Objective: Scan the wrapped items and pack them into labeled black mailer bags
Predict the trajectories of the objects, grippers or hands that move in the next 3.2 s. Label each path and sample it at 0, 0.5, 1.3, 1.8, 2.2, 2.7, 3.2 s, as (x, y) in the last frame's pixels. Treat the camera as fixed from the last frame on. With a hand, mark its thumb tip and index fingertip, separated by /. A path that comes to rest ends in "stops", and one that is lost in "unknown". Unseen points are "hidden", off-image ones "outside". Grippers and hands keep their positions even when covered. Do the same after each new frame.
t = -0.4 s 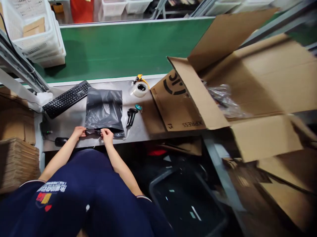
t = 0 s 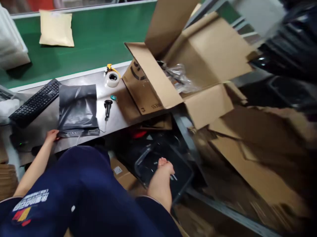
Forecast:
black mailer bag: (78, 109) (81, 109) (77, 114) (76, 115) (74, 108) (72, 105) (74, 104)
thin adhesive backing strip: (173, 176) (182, 173) hidden hidden hidden hidden hidden
left hand: (60, 129)/(59, 132) (61, 128)/(60, 132) (59, 129)/(67, 125) (61, 136)/(66, 130) (60, 114)/(60, 117) (59, 111)/(58, 113) (59, 107)/(60, 111)
right hand: (167, 149)/(163, 152) (179, 164)/(178, 167) (99, 125)/(91, 119) (101, 130)/(93, 127) (96, 113)/(95, 113) (98, 111)/(98, 112) (97, 104)/(97, 109)

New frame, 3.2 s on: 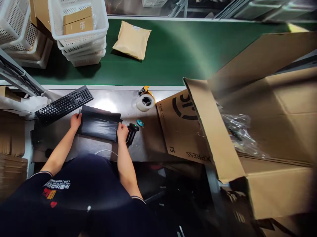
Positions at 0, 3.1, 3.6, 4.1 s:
black mailer bag: (100, 124) (92, 137) (92, 137) (98, 125)
white shipping label: hidden outside (101, 134) (98, 131)
left hand: (81, 114)/(80, 119) outside/(7, 79) (92, 139)/(93, 137) (89, 128)/(89, 129)

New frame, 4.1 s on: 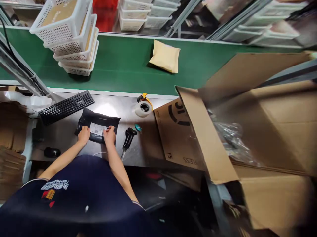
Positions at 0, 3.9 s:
left hand: (89, 129)/(90, 130) (171, 155)/(177, 119)
right hand: (105, 130)/(108, 128) (212, 150)/(220, 131)

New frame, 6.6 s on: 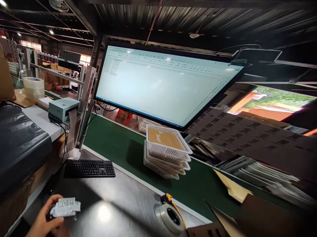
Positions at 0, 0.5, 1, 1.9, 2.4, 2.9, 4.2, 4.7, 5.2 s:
black handheld barcode scanner: outside outside outside (144, 224) (134, 228) (122, 232) (137, 219) hidden hidden
small wrapped item with white barcode sticker: (65, 207) (67, 200) (69, 193) (99, 191) (99, 185) (97, 188) (107, 210) (95, 193) hidden

